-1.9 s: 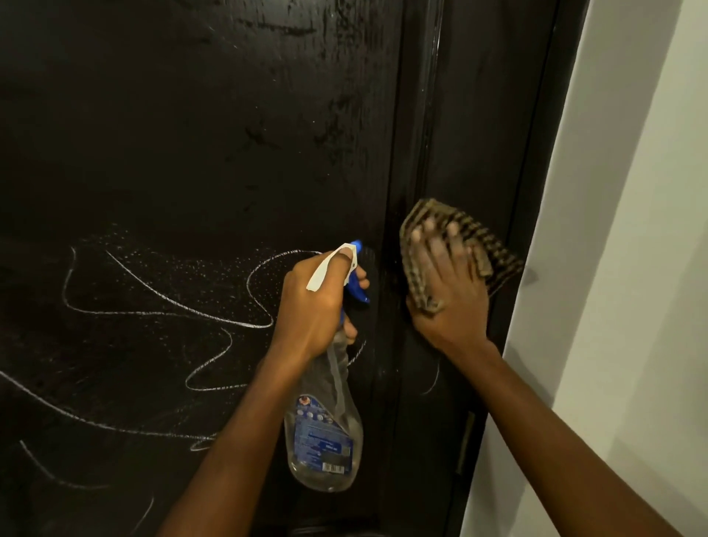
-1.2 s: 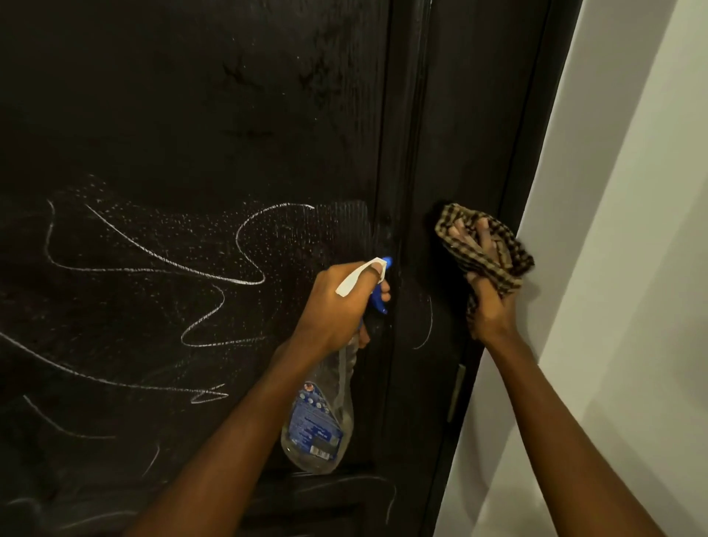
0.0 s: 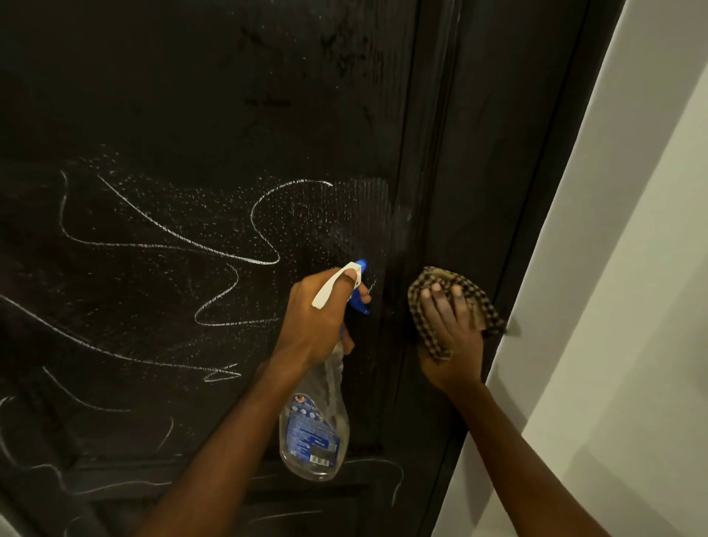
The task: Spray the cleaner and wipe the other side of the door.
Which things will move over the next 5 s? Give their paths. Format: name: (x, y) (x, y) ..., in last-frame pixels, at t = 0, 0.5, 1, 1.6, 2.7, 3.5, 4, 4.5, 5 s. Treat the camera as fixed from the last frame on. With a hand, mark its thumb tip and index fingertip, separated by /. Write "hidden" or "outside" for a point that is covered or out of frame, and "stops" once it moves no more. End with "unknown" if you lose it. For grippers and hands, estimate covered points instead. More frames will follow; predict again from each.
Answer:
clear spray bottle with blue label: (321, 382) (297, 376) (278, 373) (241, 391) (175, 373) (54, 390) (69, 382) (34, 384) outside
checkered cloth: (452, 310) (441, 223) (433, 235) (437, 203) (347, 266) (324, 259) (281, 277) (226, 170) (252, 226)
left hand: (351, 266)/(367, 291) (331, 250)/(348, 280) (308, 240)/(331, 267) (276, 258)/(294, 290) (199, 239)/(228, 266) (82, 246)/(131, 278) (106, 245)/(149, 275) (40, 237)/(87, 268) outside/(9, 251)
right hand: (416, 332)/(426, 287) (401, 244)/(417, 191) (395, 256)/(411, 208) (398, 213)/(437, 158) (320, 301)/(315, 239) (293, 287)/(293, 228) (258, 308)/(246, 248) (175, 201)/(190, 122) (213, 244)/(229, 183)

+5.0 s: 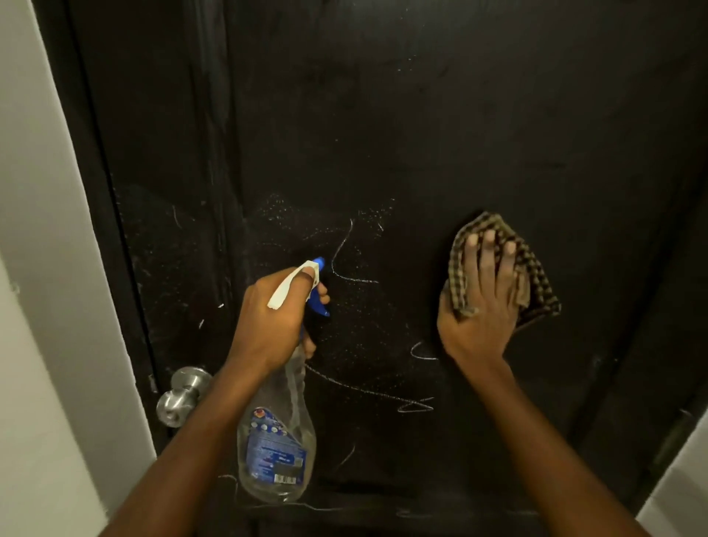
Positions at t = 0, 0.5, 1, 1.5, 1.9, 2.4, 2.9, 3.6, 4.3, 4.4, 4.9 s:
clear spray bottle with blue label: (282, 391) (258, 379) (205, 379) (173, 387) (154, 400) (77, 394) (52, 399) (58, 383) (57, 339) (51, 353) (11, 415)
checkered cloth: (499, 271) (455, 292) (331, 220) (396, 218) (369, 269) (265, 283) (280, 211) (266, 171) (248, 83) (247, 119) (225, 188)
left hand: (306, 264)/(327, 286) (301, 252)/(316, 277) (216, 243)/(248, 268) (194, 252)/(222, 277) (195, 260)/(217, 294) (94, 250)/(123, 267) (97, 259)/(113, 274) (82, 222)/(125, 257) (81, 182)/(118, 211) (80, 199)/(117, 232) (66, 270)/(82, 294)
right hand: (448, 285)/(479, 232) (411, 310)/(432, 259) (293, 257)/(295, 195) (345, 242)/(369, 180) (329, 298)/(339, 243) (244, 318)/(225, 260) (235, 244)/(243, 180) (230, 212)/(224, 175) (212, 118)/(196, 44) (217, 150)/(199, 89) (194, 203)/(202, 151)

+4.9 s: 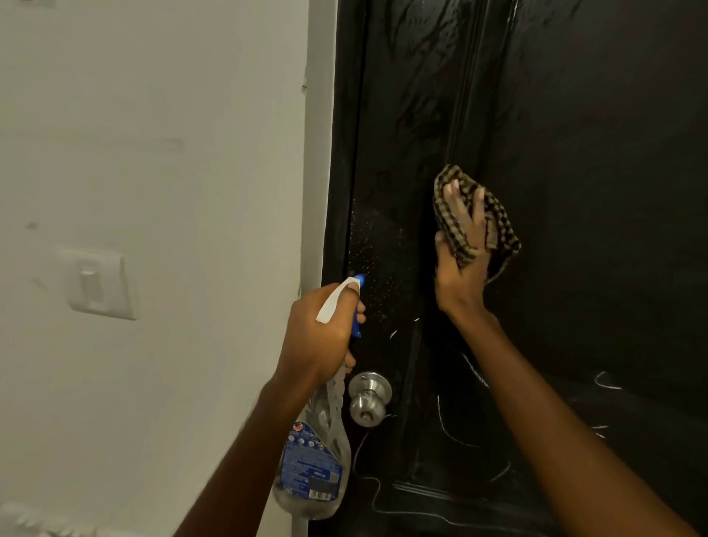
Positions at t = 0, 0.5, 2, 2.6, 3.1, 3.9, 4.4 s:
clear spray bottle with blue label: (321, 406) (266, 400) (275, 413) (312, 409) (341, 415) (379, 402) (425, 403)
checkered cloth: (473, 220) (385, 332) (394, 331) (427, 368) (456, 332) (461, 356) (550, 298)
left hand: (350, 285)/(363, 306) (275, 286)/(290, 296) (290, 289)/(307, 311) (328, 294)/(342, 308) (348, 300)/(366, 313) (387, 299)/(401, 303) (438, 297)/(452, 313)
right hand: (439, 231)/(453, 188) (366, 362)/(353, 318) (383, 359)/(362, 317) (409, 400)/(402, 343) (429, 362)/(428, 312) (443, 383)/(434, 336) (498, 321)/(517, 272)

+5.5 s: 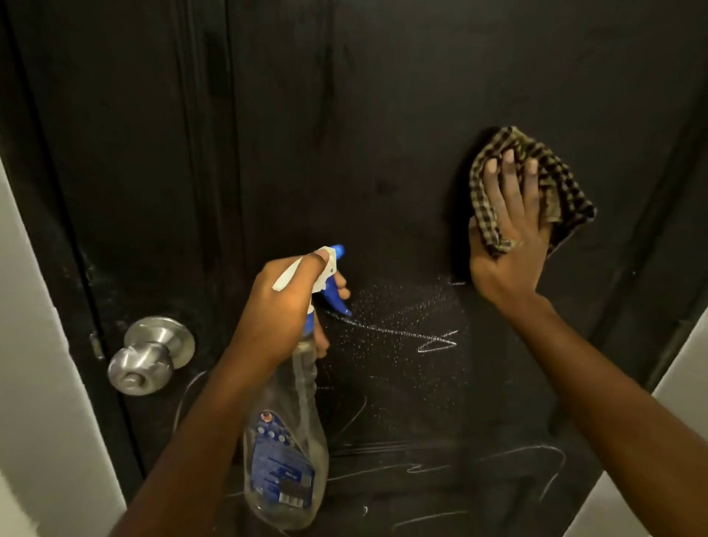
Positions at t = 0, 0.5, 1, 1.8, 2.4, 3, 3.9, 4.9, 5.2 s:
clear spray bottle with blue label: (292, 396) (296, 467) (285, 488) (328, 498) (303, 486) (300, 490) (247, 515) (212, 522) (257, 505)
checkered cloth: (527, 192) (504, 294) (493, 328) (504, 351) (421, 333) (420, 340) (413, 361) (383, 306) (424, 386)
left hand: (327, 247)/(344, 284) (327, 332)/(350, 362) (318, 373)/(341, 393) (377, 388)/(393, 410) (324, 368)/(346, 379) (326, 369)/(346, 384) (252, 390)/(282, 400) (216, 395)/(252, 408) (278, 391)/(305, 404)
right hand: (478, 216)/(500, 163) (466, 304)/(481, 263) (461, 343)/(477, 304) (490, 349)/(476, 329) (378, 354)/(386, 309) (389, 359)/(391, 320) (384, 379)/(377, 344) (335, 326)/(342, 275) (402, 397)/(391, 370)

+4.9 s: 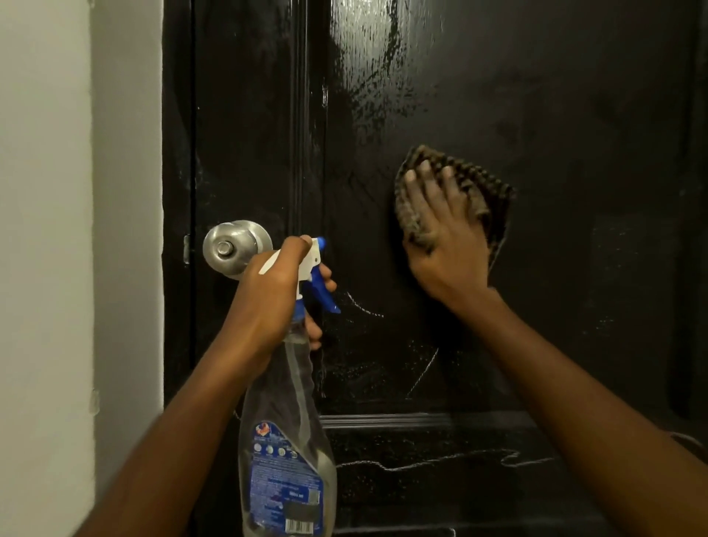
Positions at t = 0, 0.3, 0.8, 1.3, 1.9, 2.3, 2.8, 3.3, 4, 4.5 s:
clear spray bottle with blue label: (289, 402) (337, 400) (499, 421) (505, 397) (484, 402) (489, 415) (540, 412) (584, 416) (606, 430) (615, 355)
checkered cloth: (452, 203) (507, 302) (695, 326) (632, 248) (571, 246) (664, 300) (647, 303) outside outside outside
left hand: (307, 234)/(335, 273) (363, 247)/(385, 285) (554, 269)/(562, 313) (520, 255)/(536, 292) (483, 260)/(504, 295) (499, 269)/(516, 306) (559, 272)/(574, 306) (613, 284)/(625, 321) (630, 305)/(642, 340) (653, 220)/(662, 257)
right hand: (405, 235)/(410, 178) (482, 328)/(467, 287) outside/(684, 296) (568, 271)/(593, 223) (522, 278)/(531, 227) (615, 313)/(638, 271) (609, 326)/(615, 280) outside (670, 360)/(697, 315) (679, 188)/outside

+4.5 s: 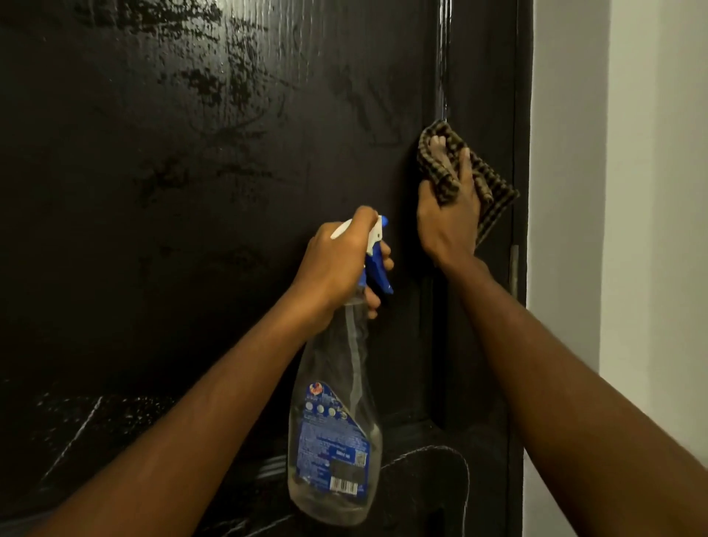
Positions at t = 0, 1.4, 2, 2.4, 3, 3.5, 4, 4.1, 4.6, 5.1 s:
clear spray bottle with blue label: (340, 376) outside outside outside outside outside outside outside outside outside
checkered cloth: (465, 177) (453, 443) (348, 476) (393, 459) (438, 381) (372, 425) (179, 453) (245, 455) (179, 447) (113, 377)
left hand: (374, 210)/(391, 255) (337, 466)/(346, 512) (215, 480)/(247, 508) (198, 485)/(223, 527) (252, 462)/(275, 509) (172, 475)/(193, 524) outside/(26, 532) outside/(26, 531) outside outside
right hand: (421, 182)/(457, 143) (443, 452)/(434, 420) (325, 506)/(324, 448) (357, 470)/(377, 434) (401, 379)/(430, 351) (316, 432)/(359, 380) (130, 515)/(130, 431) (212, 498)/(207, 427) (140, 502)/(126, 424) (22, 424)/(66, 330)

